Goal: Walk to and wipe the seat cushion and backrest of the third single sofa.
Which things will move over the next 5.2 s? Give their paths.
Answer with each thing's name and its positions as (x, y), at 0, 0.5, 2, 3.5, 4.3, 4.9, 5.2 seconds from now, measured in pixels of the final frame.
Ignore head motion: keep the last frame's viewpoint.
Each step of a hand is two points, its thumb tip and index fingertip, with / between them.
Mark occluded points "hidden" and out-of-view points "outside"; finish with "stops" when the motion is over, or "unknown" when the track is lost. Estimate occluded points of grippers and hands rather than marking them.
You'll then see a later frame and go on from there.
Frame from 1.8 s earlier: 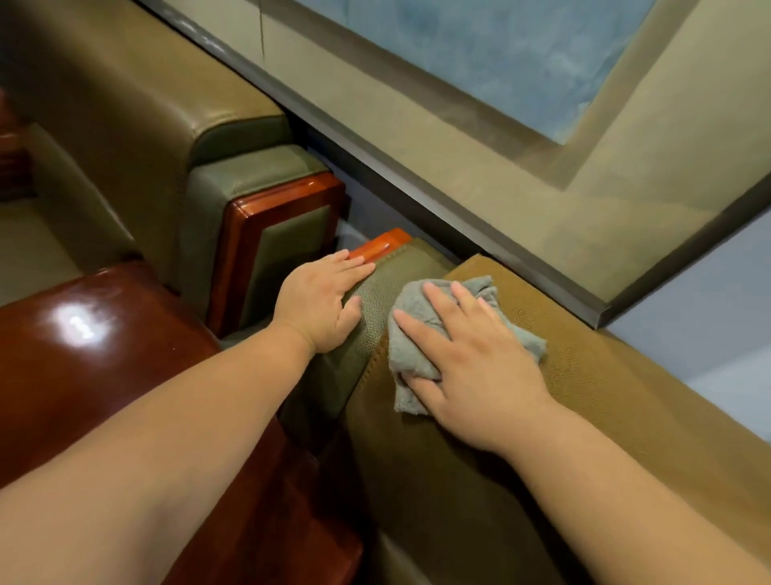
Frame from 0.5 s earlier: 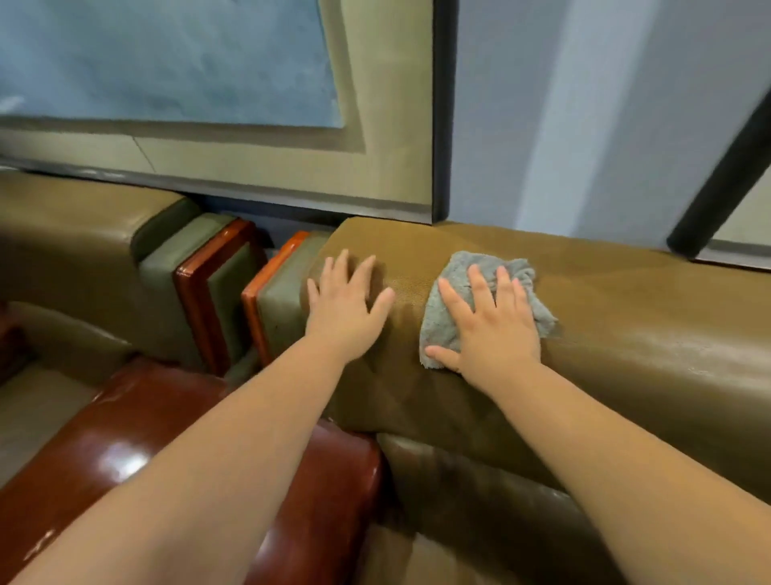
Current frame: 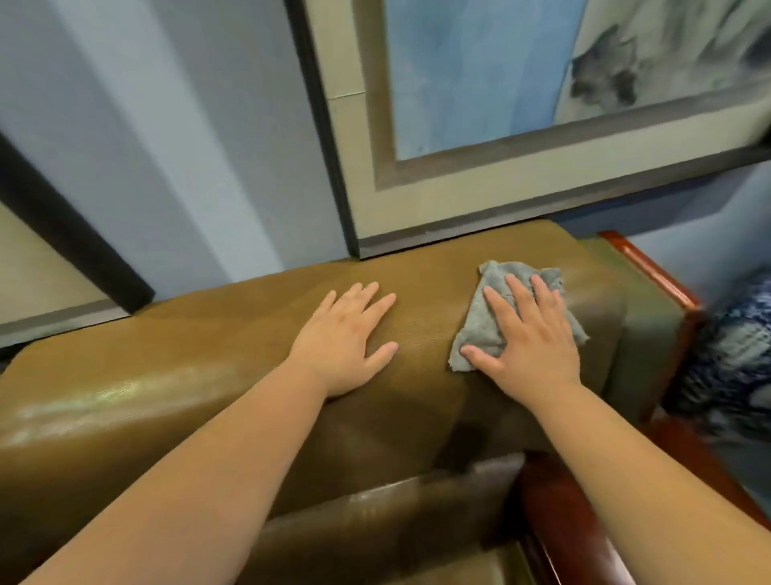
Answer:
gray cleaning cloth: (512, 314) (602, 327) (613, 364) (619, 427) (600, 439) (607, 404) (550, 388)
left hand: (396, 339)/(390, 289) (398, 337)/(402, 293) (577, 341)/(605, 294) (572, 333)/(603, 289) (572, 334)/(606, 289) (573, 335)/(604, 292) (464, 362)/(477, 305)
right hand: (464, 342)/(491, 288) (555, 330)/(609, 308) (601, 365)/(636, 350) (595, 405)/(618, 401) (570, 426)/(599, 423) (569, 400)/(605, 388) (506, 412)/(537, 379)

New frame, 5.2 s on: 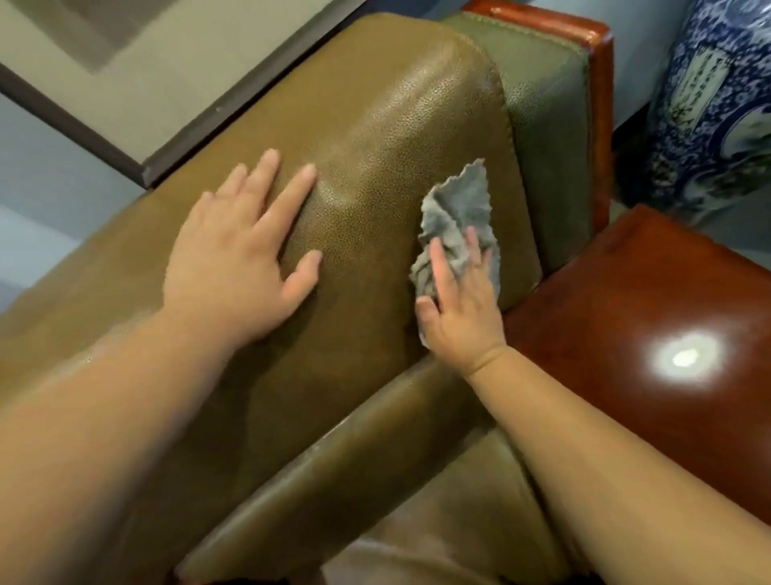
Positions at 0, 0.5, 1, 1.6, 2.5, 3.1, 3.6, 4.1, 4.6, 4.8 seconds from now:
gray cleaning cloth: (458, 235) (425, 261) (434, 317) (449, 322) (332, 275) (221, 360) (213, 426) (139, 459) (73, 474) (133, 484)
left hand: (314, 251)/(297, 167) (281, 298)/(267, 226) (284, 302)/(269, 229) (227, 367)/(213, 293) (217, 368)/(185, 298) (129, 472)/(82, 437) (109, 495)/(29, 474) (87, 531)/(19, 522) (75, 546)/outside outside
right hand: (420, 289)/(438, 231) (382, 292)/(400, 246) (395, 317)/(435, 282) (417, 311)/(464, 295) (269, 300)/(301, 247) (189, 422)/(181, 372) (224, 472)/(176, 452) (156, 496)/(93, 485) (97, 539)/(41, 491) (139, 548)/(124, 488)

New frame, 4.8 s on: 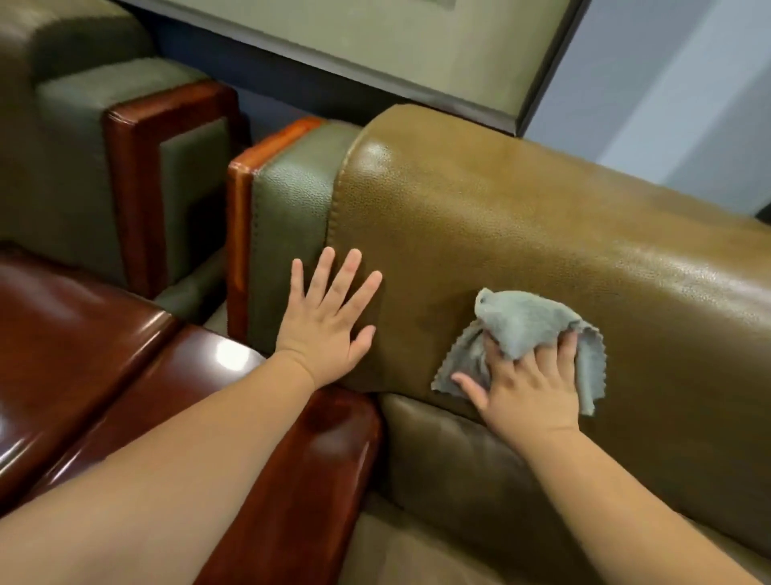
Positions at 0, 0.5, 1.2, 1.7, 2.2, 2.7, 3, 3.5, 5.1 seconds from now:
gray cleaning cloth: (528, 340) (454, 323) (422, 262) (364, 299) (532, 422) (607, 511) (584, 497) (704, 551) outside
left hand: (371, 323)/(374, 267) (376, 328)/(375, 278) (348, 385)/(326, 333) (336, 388)/(308, 324) (344, 387)/(312, 322) (453, 472)/(482, 416) (458, 467)/(485, 415) (470, 486)/(483, 426) (573, 510)/(642, 502)
right hand: (461, 371)/(492, 326) (428, 354)/(452, 334) (381, 310)/(400, 264) (347, 334)/(352, 297) (463, 434)/(512, 400) (557, 494)/(614, 494) (540, 489)/(572, 470) (655, 533)/(676, 519) (590, 576)/outside

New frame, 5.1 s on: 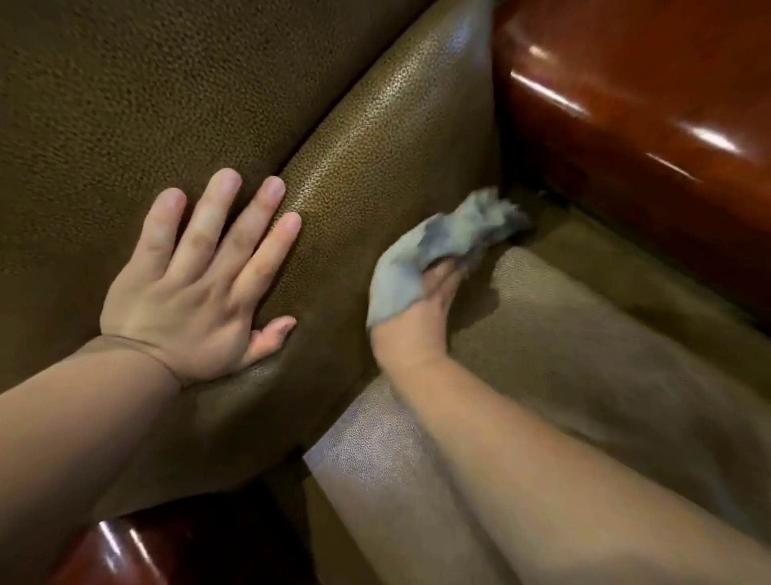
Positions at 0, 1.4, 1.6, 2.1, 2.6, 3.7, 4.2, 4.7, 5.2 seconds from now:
gray cleaning cloth: (440, 241) (403, 297) (390, 325) (269, 434) (294, 426) (279, 443) (104, 450) (187, 356) (199, 555)
left hand: (288, 299)/(278, 199) (292, 306)/(286, 209) (290, 306)/(286, 207) (284, 328)/(298, 243) (140, 547)/(140, 482) (138, 548)/(138, 477) (136, 545)/(149, 476) (139, 552)/(140, 481) outside/(158, 499)
right hand: (402, 282)/(443, 247) (344, 323)/(401, 291) (304, 353)/(352, 334) (166, 488)/(232, 424) (237, 423)/(279, 389) (230, 418)/(290, 403) outside/(106, 462) (139, 423)/(222, 337) (204, 566)/(214, 526)

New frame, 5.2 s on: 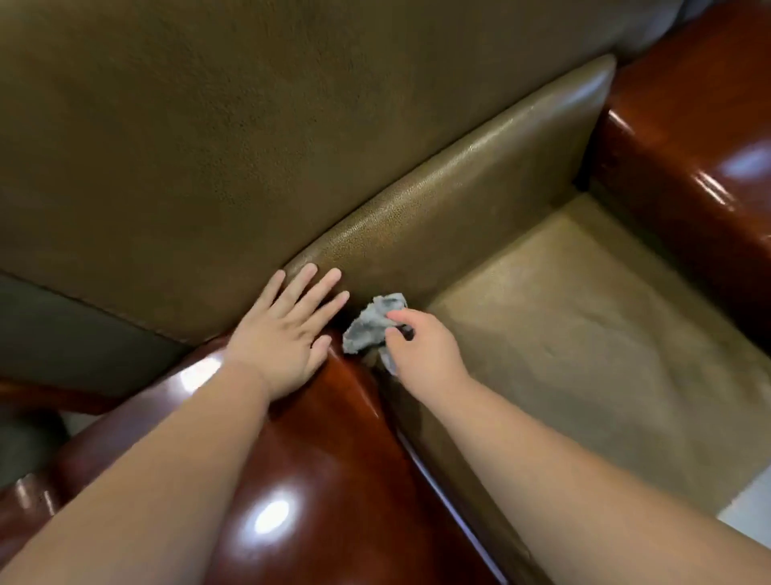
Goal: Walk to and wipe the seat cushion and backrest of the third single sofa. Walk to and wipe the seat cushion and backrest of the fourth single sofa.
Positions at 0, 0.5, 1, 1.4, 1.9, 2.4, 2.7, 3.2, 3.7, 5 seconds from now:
gray cleaning cloth: (377, 328) (535, 425) hidden hidden hidden hidden hidden hidden hidden outside
left hand: (330, 343)/(339, 296) outside/(394, 572) outside unknown
right hand: (389, 329)/(386, 315) (562, 436)/(539, 421) unknown

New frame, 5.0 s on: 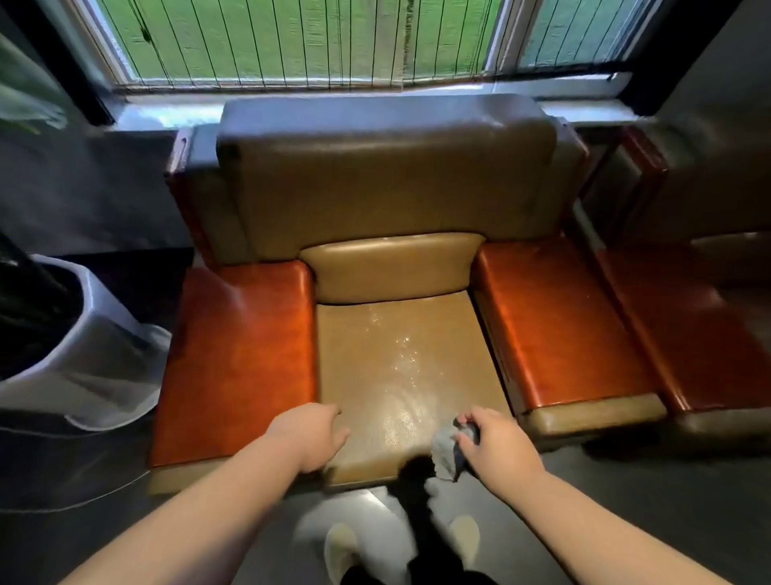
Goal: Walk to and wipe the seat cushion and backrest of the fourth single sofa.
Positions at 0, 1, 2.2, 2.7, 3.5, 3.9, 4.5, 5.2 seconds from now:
gray cleaning cloth: (451, 450) (409, 399) (349, 397) (370, 401) (366, 412) (372, 425) (406, 406) (442, 399)
left hand: (348, 426)/(337, 407) (339, 402)/(329, 385) (333, 416)/(326, 407) (331, 403)/(325, 386) (331, 404)/(326, 398) (331, 404)/(327, 397) (330, 404)/(327, 396) (329, 403)/(321, 390)
right hand: (459, 435)/(459, 428) (413, 389)/(417, 389) (342, 406)/(351, 380) (359, 407)/(370, 383) (365, 427)/(367, 403) (377, 448)/(373, 421) (407, 424)/(407, 399) (441, 420)/(442, 393)

